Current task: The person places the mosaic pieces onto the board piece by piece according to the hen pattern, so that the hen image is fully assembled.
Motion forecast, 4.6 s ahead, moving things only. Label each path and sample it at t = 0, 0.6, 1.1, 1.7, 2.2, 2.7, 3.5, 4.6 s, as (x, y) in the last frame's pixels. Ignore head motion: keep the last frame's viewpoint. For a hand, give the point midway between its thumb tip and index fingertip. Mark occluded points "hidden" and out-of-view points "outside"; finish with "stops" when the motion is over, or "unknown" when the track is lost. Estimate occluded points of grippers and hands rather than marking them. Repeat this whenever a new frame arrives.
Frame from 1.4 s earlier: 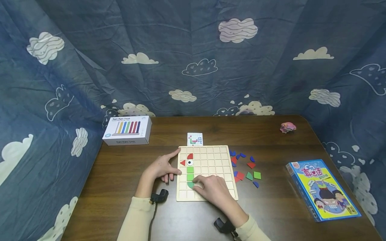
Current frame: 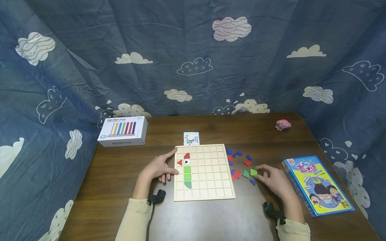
light green square piece: (253, 172) (201, 181) (196, 184) stops
dark green quarter-circle piece: (246, 174) (246, 174) (246, 174) (246, 174) (246, 174) (245, 174) hidden (207, 182)
right hand: (259, 172) (208, 181) (202, 183) (202, 181) (249, 173) (250, 172) (250, 168) (209, 183)

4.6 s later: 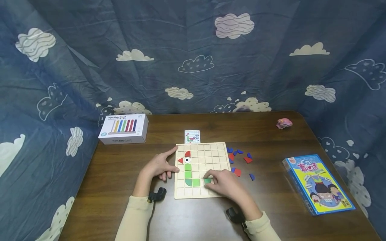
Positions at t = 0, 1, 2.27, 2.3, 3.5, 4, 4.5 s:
right hand: (210, 182) (207, 181) (206, 181) (206, 181) (237, 156) stops

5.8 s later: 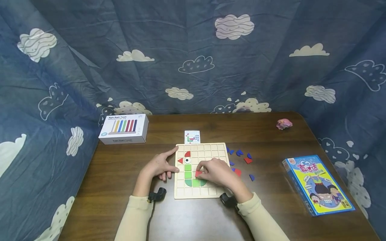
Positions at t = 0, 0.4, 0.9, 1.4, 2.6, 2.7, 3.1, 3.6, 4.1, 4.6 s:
right hand: (203, 174) (200, 175) (201, 173) (200, 173) (238, 178) (239, 179) (243, 175) (242, 172) (239, 173) (237, 173)

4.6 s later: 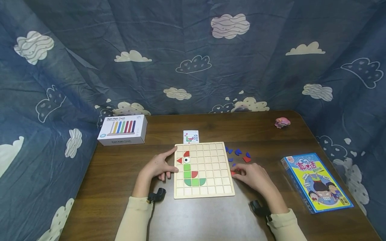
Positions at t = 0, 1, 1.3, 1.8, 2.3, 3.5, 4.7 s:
red triangle piece: (233, 174) (203, 188) (195, 193) stops
red square piece: (238, 170) (238, 170) (238, 170) (238, 170) (238, 170) (240, 167) (228, 167)
right hand: (236, 172) (208, 186) (200, 190) (200, 190) (200, 190) (242, 165) (230, 168)

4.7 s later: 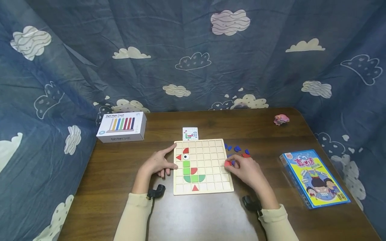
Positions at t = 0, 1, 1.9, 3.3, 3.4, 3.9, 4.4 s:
red square piece: (228, 163) (201, 170) (199, 168) hidden hidden (202, 170) (202, 170)
right hand: (229, 165) (201, 170) (199, 170) (199, 169) (199, 169) (207, 168) (219, 160)

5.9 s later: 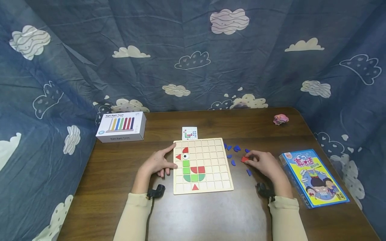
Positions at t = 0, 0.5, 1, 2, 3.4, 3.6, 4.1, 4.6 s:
red quarter-circle piece: (245, 159) (214, 168) (208, 168) stops
right hand: (250, 159) (220, 167) (214, 168) (227, 154) (236, 148) (238, 149) (238, 149) (235, 150)

